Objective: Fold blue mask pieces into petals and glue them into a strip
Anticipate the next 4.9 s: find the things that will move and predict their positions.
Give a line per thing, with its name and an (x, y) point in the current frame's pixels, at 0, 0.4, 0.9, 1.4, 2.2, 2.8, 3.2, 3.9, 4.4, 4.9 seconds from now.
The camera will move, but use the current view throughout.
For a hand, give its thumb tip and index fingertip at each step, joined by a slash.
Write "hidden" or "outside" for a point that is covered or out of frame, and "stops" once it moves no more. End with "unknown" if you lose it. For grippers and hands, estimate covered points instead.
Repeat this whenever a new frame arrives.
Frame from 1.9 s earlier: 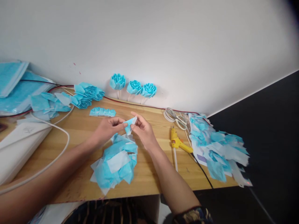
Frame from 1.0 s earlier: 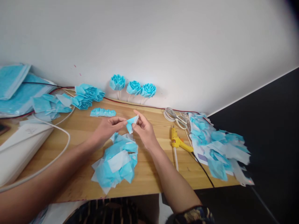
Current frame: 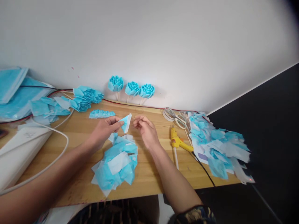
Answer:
folded blue mask petal: (126, 123) (127, 124) (129, 129) (127, 124) (124, 121) stops
left hand: (126, 122)/(120, 128) (128, 124)/(123, 129) (130, 128)/(127, 130) (127, 123)/(123, 127) (123, 120)/(120, 125) (123, 120)/(120, 125) (125, 121)/(121, 127) (127, 122)/(122, 129) (127, 124)/(122, 131) (128, 124)/(126, 127)
right hand: (139, 121)/(136, 118) (137, 118)/(137, 111) (135, 120)/(135, 111) (138, 118)/(137, 114) (139, 118)/(133, 119) (128, 127)/(124, 127) (128, 126)/(127, 126) (128, 125)/(132, 113) (129, 125)/(130, 115) (128, 126)/(129, 115)

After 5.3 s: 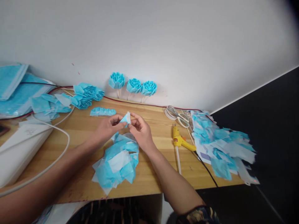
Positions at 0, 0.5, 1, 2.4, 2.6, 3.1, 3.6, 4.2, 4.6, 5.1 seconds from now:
yellow hot glue gun: (178, 139) (178, 139) (178, 139) (178, 139) (178, 139) (177, 138) (176, 134) (151, 132) (151, 131) (149, 136)
left hand: (128, 123)/(126, 124) (128, 123)/(123, 127) (129, 124)/(124, 128) (129, 127)/(124, 130) (128, 124)/(122, 128) (127, 122)/(121, 128) (127, 123)/(122, 127) (128, 123)/(124, 128) stops
right hand: (128, 125)/(129, 114) (134, 120)/(131, 115) (129, 123)/(130, 127) (136, 119)/(135, 107) (154, 122)/(152, 108) (189, 147)/(176, 132) (172, 138)/(173, 122) (147, 138)/(148, 121) (147, 137)/(148, 120) (147, 141)/(149, 119)

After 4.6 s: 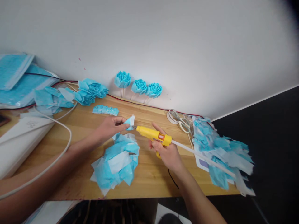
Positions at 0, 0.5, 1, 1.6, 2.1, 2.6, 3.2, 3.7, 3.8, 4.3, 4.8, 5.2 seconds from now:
yellow hot glue gun: (155, 136) (153, 141) (176, 138) (177, 141) stops
right hand: (149, 140)/(151, 123) (148, 144)/(152, 122) (180, 143)/(176, 128) (134, 126)/(131, 108) (136, 124)/(126, 109) (137, 128)/(127, 115) (141, 130)/(133, 112) (139, 131)/(130, 114) (139, 131)/(130, 115) (142, 125)/(144, 111) (136, 127)/(136, 113) (140, 127)/(141, 115)

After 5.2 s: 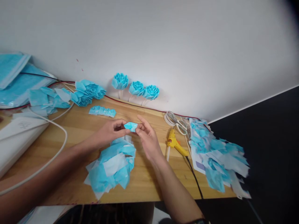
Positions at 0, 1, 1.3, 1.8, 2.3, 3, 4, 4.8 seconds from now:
folded blue mask petal: (131, 126) (128, 132) (134, 130) (132, 129) (132, 131) (133, 131) (135, 127) (139, 122)
left hand: (130, 131)/(129, 131) (127, 132)/(124, 135) (129, 126)/(131, 126) (129, 131)/(126, 135) (128, 133)/(125, 137) (128, 133)/(125, 136) (123, 120)/(125, 125) (111, 112)/(114, 113)
right hand: (136, 129)/(138, 116) (134, 133)/(133, 119) (138, 129)/(139, 116) (139, 127)/(139, 116) (140, 127)/(139, 116) (133, 134)/(133, 117) (139, 128)/(140, 116) (181, 151)/(171, 136)

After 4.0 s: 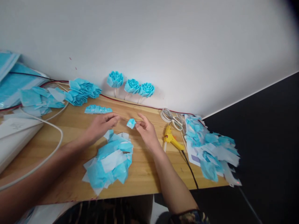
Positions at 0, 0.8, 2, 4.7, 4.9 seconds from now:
folded blue mask petal: (131, 123) (135, 117) stops
yellow hot glue gun: (170, 137) (168, 135) (131, 116) (148, 114) (149, 114)
left hand: (120, 117)/(121, 122) (107, 110)/(110, 112) (97, 125)/(107, 124) (100, 122)/(107, 121) (104, 118)/(105, 121)
right hand: (135, 125)/(137, 113) (177, 145)/(167, 132) (128, 115)/(125, 121) (157, 104)/(146, 117) (158, 105)/(146, 118)

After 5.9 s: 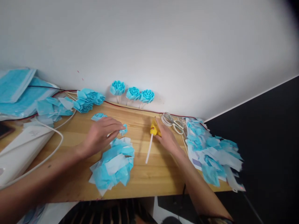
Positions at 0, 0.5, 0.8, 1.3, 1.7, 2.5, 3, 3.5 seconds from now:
folded blue mask petal: (123, 129) (126, 127) (118, 124) (109, 129) (108, 130) (114, 124) (118, 120) (116, 125)
strip of glued blue petals: (100, 117) (100, 117) (100, 117) (105, 117) (99, 115) (101, 117) (104, 125) (104, 125)
left hand: (121, 128)/(125, 130) (120, 130)/(127, 130) (113, 124)/(116, 116) (104, 116)/(106, 113) (98, 114)/(101, 111) (100, 116)/(104, 114) (105, 119)/(109, 118) (110, 125)/(111, 133)
right hand: (155, 134)/(155, 120) (131, 124)/(129, 118) (130, 121)/(129, 115) (120, 126)/(112, 123) (106, 126)/(107, 125) (105, 125)/(105, 126) (122, 116)/(122, 117) (120, 124)/(121, 123)

